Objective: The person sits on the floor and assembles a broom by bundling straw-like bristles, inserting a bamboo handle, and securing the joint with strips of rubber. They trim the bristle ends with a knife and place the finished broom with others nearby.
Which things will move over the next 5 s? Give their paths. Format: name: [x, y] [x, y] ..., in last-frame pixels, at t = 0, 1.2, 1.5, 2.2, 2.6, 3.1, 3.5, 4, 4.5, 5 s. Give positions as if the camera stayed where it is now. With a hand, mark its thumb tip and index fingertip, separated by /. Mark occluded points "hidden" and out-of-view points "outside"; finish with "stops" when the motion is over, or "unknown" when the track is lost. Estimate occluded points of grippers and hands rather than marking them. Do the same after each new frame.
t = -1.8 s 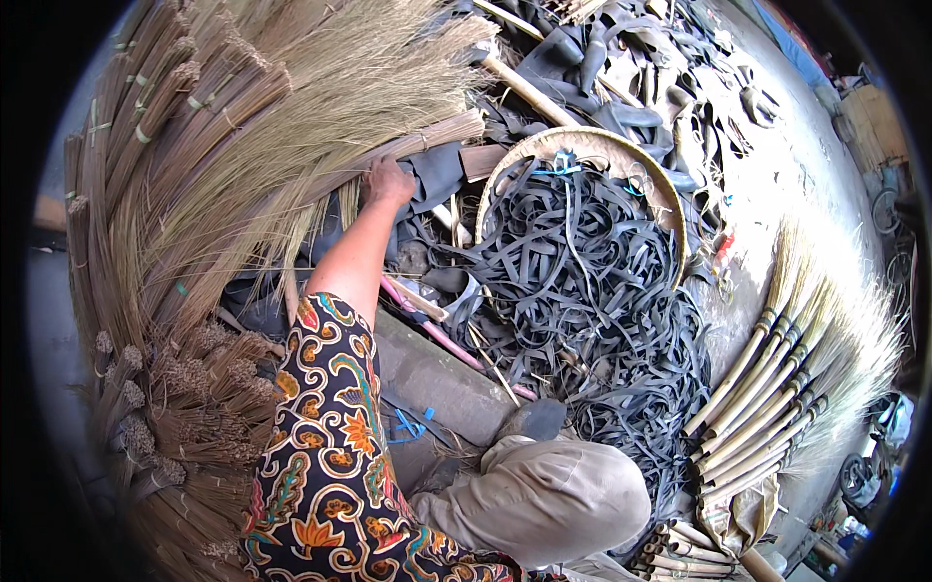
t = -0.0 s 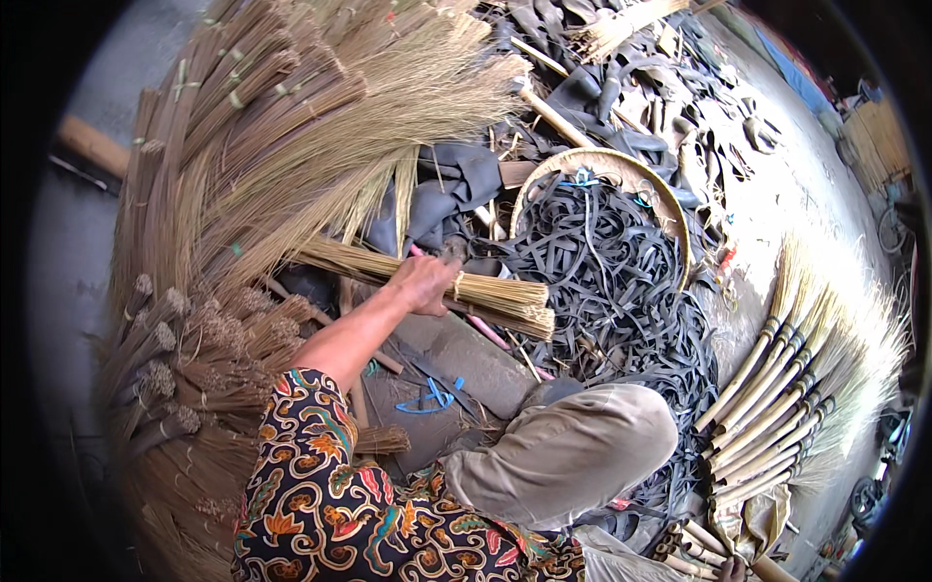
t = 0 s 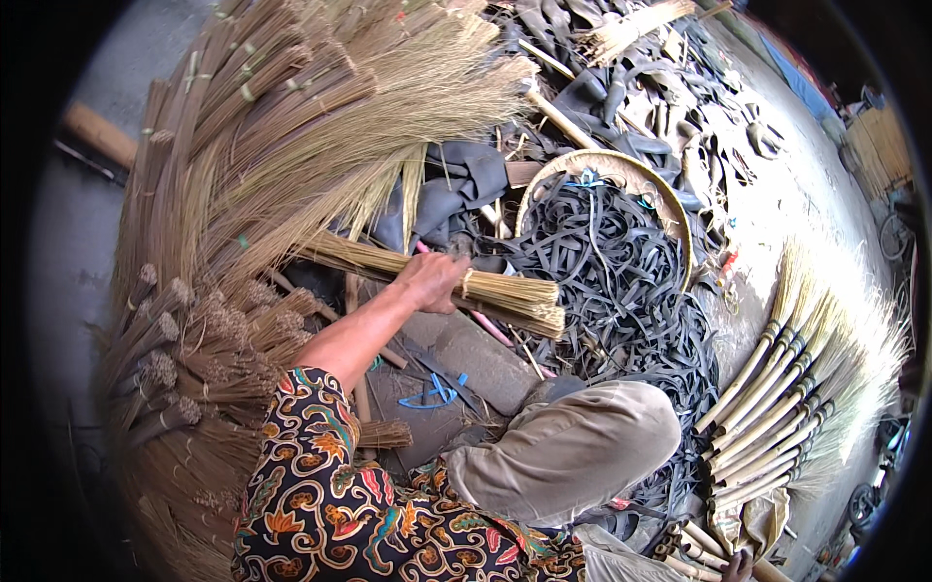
bundle of straw bristles: [382, 262] [823, 270] [809, 280] [796, 273] [834, 320] [827, 501] [801, 522] [821, 360] [814, 436] [807, 454]
tied bundle of straw bristles: [379, 274] [782, 226] [740, 232] [550, 170] stops
left hand: [452, 301]/[459, 264] [795, 455]/[793, 366] [768, 394]/[769, 350] [821, 362]/[798, 297] [847, 354]/[840, 352] [751, 531]/[768, 477] [789, 393]/[792, 389] [779, 427]/[773, 419] [757, 480]/[757, 467] [758, 491]/[754, 485]
right hand: [740, 552]/[744, 548] [743, 451]/[798, 431] [756, 434]/[769, 421] [721, 461]/[733, 452] [715, 463]/[732, 450] [810, 488]/[805, 484] unknown

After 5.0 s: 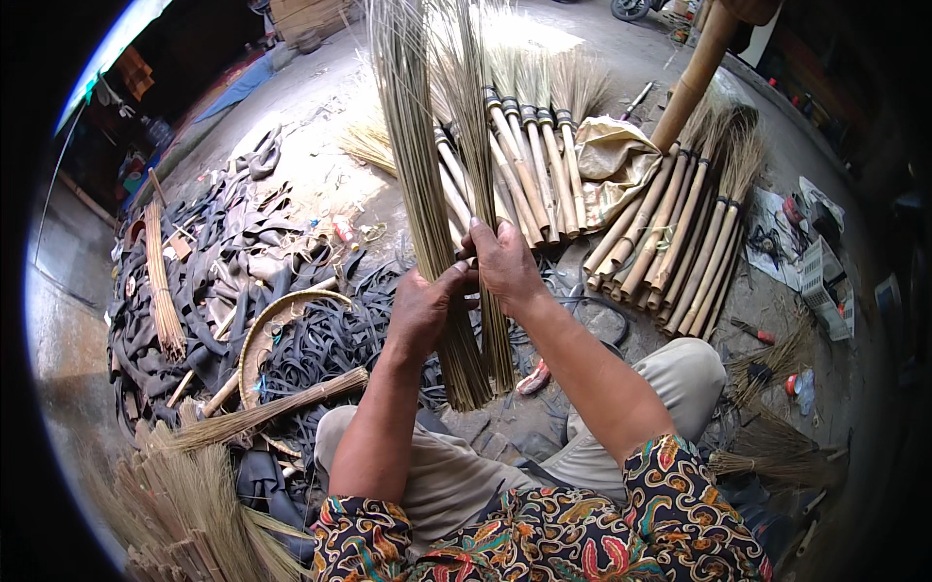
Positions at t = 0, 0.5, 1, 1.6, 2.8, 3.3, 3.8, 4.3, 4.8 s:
bundle of straw bristles: [422, 196] [346, 212] [369, 188] [781, 297] [766, 327] [762, 279] [741, 290] [781, 257] [683, 150]
thin bunch of straw bristles: [481, 182] [832, 272] [752, 415] [770, 351] stops
bamboo broom handle with bristle core: hidden hidden hidden hidden [675, 245] [690, 222] [685, 232] [731, 283] [673, 246]
left hand: [462, 265]/[466, 262] [378, 230]/[381, 237] [414, 215]/[410, 220] [661, 351]/[670, 321] [704, 344]/[698, 338] [680, 297]/[658, 277] [666, 288]/[658, 287] [608, 360]/[602, 339] [644, 194]/[627, 159]
right hand: [473, 219]/[466, 231] [821, 256]/[811, 275] [729, 417]/[745, 437] [747, 282]/[741, 259] [704, 341]/[724, 324] [670, 341]/[673, 339] [691, 326]/[685, 322] [742, 286]/[736, 290] [669, 292]/[671, 282]

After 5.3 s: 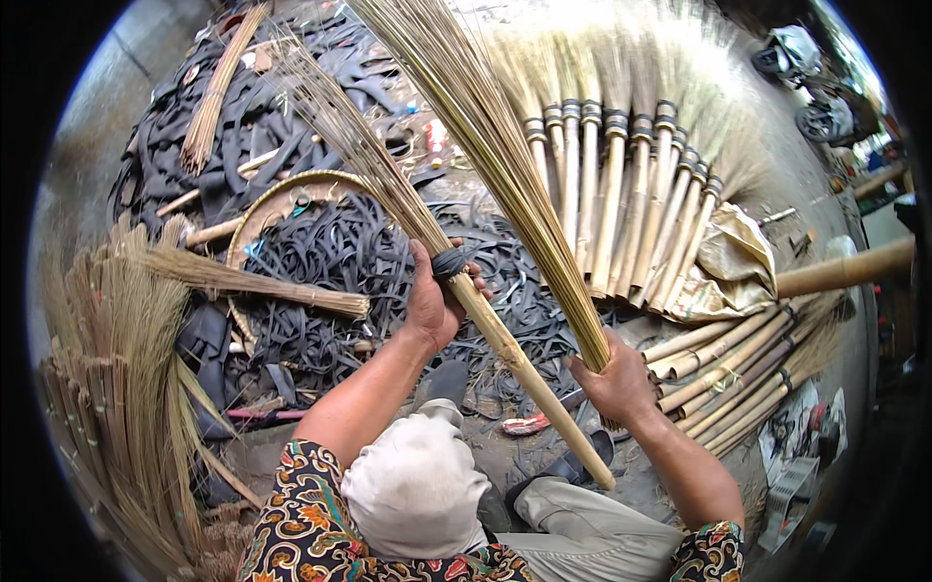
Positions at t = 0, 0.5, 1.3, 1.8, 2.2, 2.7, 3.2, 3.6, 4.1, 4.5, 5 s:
bundle of straw bristles: [502, 167] [361, 261] [370, 271] [376, 273] [377, 267] [382, 263] [373, 350] [417, 369] [405, 329] [451, 361] [408, 395]
bamboo broom handle with bristle core: [521, 367] [475, 380] [469, 388] hidden hidden hidden [523, 378] [615, 335] [588, 253] [600, 284] [587, 296]
black rubber strip: [625, 383] [625, 383] [625, 383] [625, 383] [625, 383] [625, 383] [625, 383] [625, 383] [636, 396] [602, 414] [473, 375]
left hand: [406, 242]/[461, 248] [428, 286]/[426, 279] [423, 301]/[417, 278] [424, 306]/[420, 275] [433, 300]/[429, 291] [436, 304]/[439, 289] [389, 376]/[382, 330] [409, 399]/[409, 371] [399, 355]/[396, 332] [445, 379]/[437, 358] [456, 393]/[445, 358]
right hand: [569, 361]/[584, 342] [517, 371]/[525, 344] [419, 360]/[428, 317] [420, 365]/[421, 321] [429, 354]/[444, 322] [437, 356]/[442, 338] [425, 362]/[425, 348] [430, 377]/[436, 369] [601, 364]/[606, 359] [572, 386]/[575, 386] [481, 380]/[479, 392]

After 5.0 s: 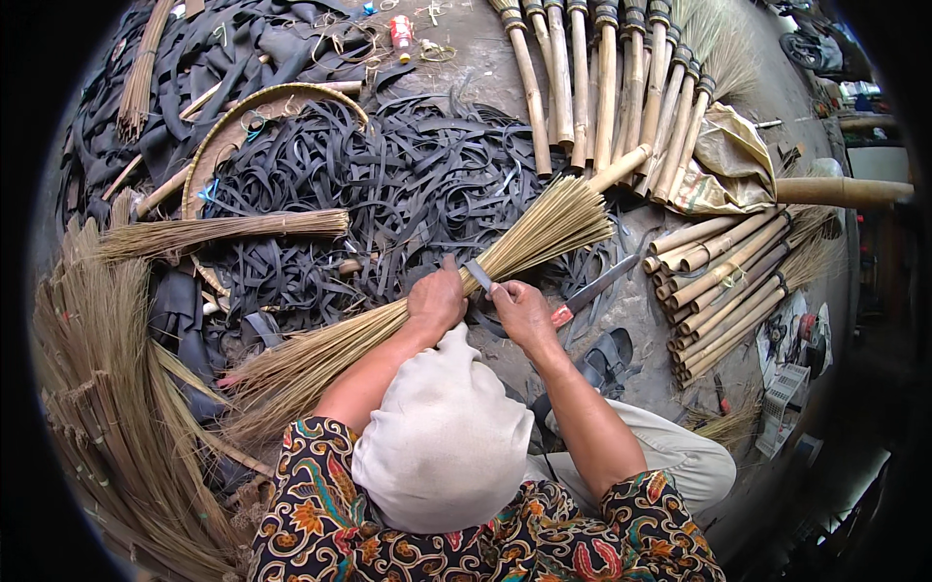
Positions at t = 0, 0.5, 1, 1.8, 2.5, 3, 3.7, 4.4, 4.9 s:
bundle of straw bristles: [408, 313] [406, 310] [470, 320] [453, 302] [471, 313] [415, 324] [381, 338] [380, 337] [440, 321]
bamboo broom handle with bristle core: [600, 182] [598, 179] [712, 229] [612, 234] [675, 212] [622, 223] [611, 229] [602, 219] [606, 221]
black rubber strip: [482, 278] [480, 290] [488, 313] [455, 314] [475, 311] [485, 303] [503, 296] [501, 293] [483, 293]
left hand: [461, 301]/[442, 264] [460, 300]/[453, 272] [476, 348]/[479, 334] [473, 315]/[453, 300] [499, 314]/[484, 325] [495, 319]/[472, 297] [518, 311]/[488, 306] [509, 307]/[483, 299] [497, 303]/[472, 305]
right hand: [491, 282]/[489, 297] [500, 309]/[495, 326] [488, 278]/[487, 257] [482, 295]/[475, 316] [485, 316]/[483, 301] [491, 288]/[485, 278] [516, 316]/[522, 324] [515, 308]/[523, 308] [482, 313]/[498, 313]

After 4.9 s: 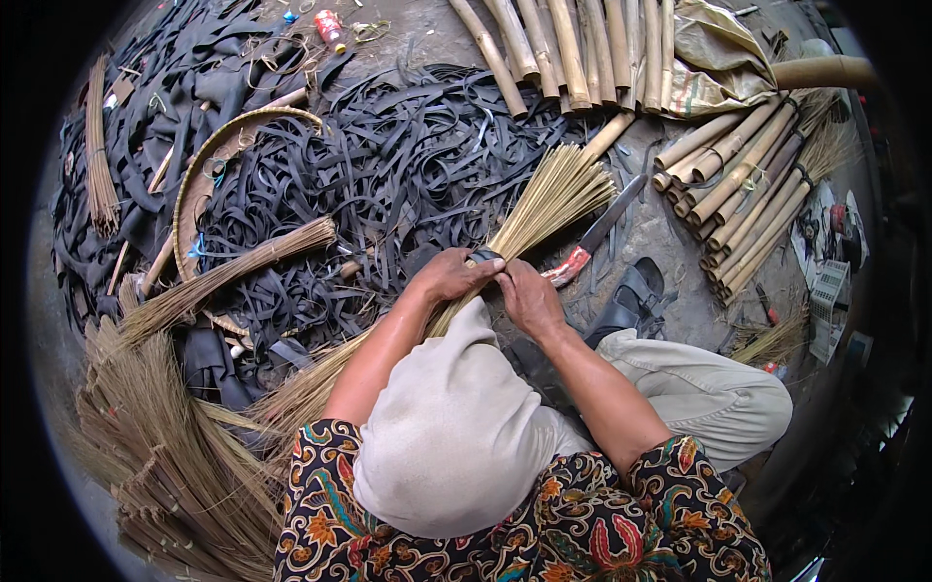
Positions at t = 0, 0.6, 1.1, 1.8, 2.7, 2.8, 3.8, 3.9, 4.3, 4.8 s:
bundle of straw bristles: [451, 298] [475, 269] [487, 263] [484, 270] [474, 272] [473, 275] [471, 285] [470, 285] [473, 284] [475, 268]
bamboo broom handle with bristle core: [597, 147] [619, 170] [610, 172] [613, 178] [602, 188] [602, 187] [607, 189] [605, 189] [609, 182] [609, 181]
black rubber strip: [485, 259] [480, 266] hidden hidden hidden hidden [467, 297] [462, 297] [463, 295] hidden
long knife with red and white handle: [590, 243] [590, 243] [598, 251] [644, 231] [642, 234] [642, 234] [641, 238] [642, 238] [642, 239] [651, 220]
left hand: [504, 264]/[483, 271] [504, 271]/[486, 255] [503, 281]/[488, 245] [506, 280]/[505, 275] [501, 276]/[487, 255] [501, 274]/[485, 248] [496, 265]/[494, 268] [495, 261]/[489, 266] [500, 244]/[501, 242] [498, 283]/[475, 257]
right hand: [492, 279]/[509, 274] [480, 294]/[484, 304] [566, 262]/[583, 268] [620, 244]/[617, 258] [622, 246]/[618, 259] [622, 246]/[619, 260] [624, 251]/[623, 268] [624, 251]/[624, 268] [624, 252]/[623, 267] [636, 232]/[635, 242]

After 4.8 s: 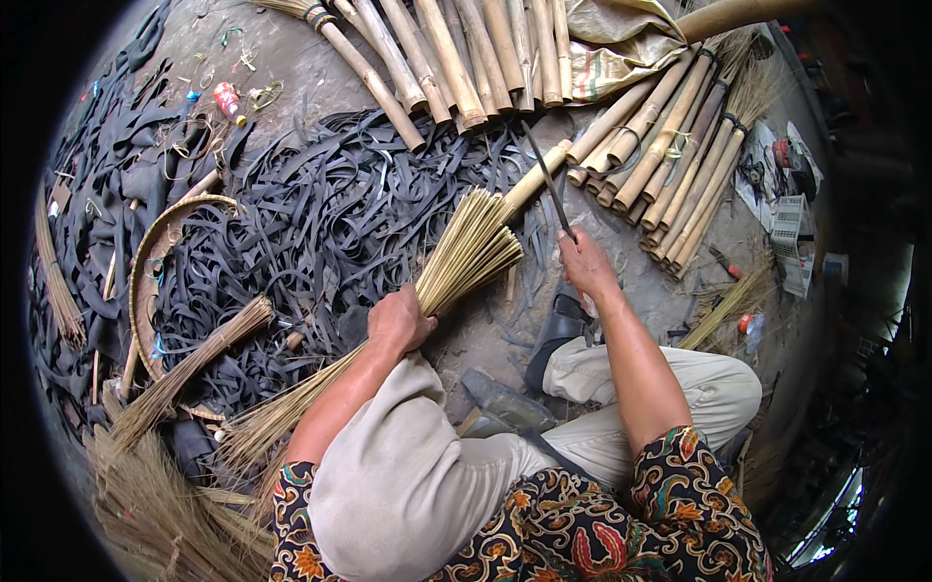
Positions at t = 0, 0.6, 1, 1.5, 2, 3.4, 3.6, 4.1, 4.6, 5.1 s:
bundle of straw bristles: [408, 313] [406, 316] [401, 318] [401, 323] [399, 325] [394, 345] [392, 343] [391, 345] stops
bamboo broom handle with bristle core: [521, 191] [516, 196] [515, 199] [513, 202] [510, 203] stops
long knife with red and white handle: [565, 227] [549, 242] [503, 283] [545, 262] [543, 266] [538, 263] [502, 296] [532, 257] [495, 294] [539, 245]
left hand: [432, 322]/[405, 302] [434, 321]/[409, 299] [433, 318]/[410, 296] [444, 324]/[433, 305] [442, 317]/[411, 289] [448, 317]/[444, 301] [446, 318]/[430, 298] [442, 322]/[434, 294] [437, 317]/[417, 295] [441, 322]/[435, 305]
right hand: [561, 236]/[563, 245] [543, 264]/[548, 264] [526, 290]/[531, 287] [535, 297]/[542, 296] [543, 283]/[548, 286] [538, 283]/[544, 279] [524, 312]/[531, 307] [545, 272]/[549, 268] [515, 298]/[523, 296] [543, 263]/[550, 263]

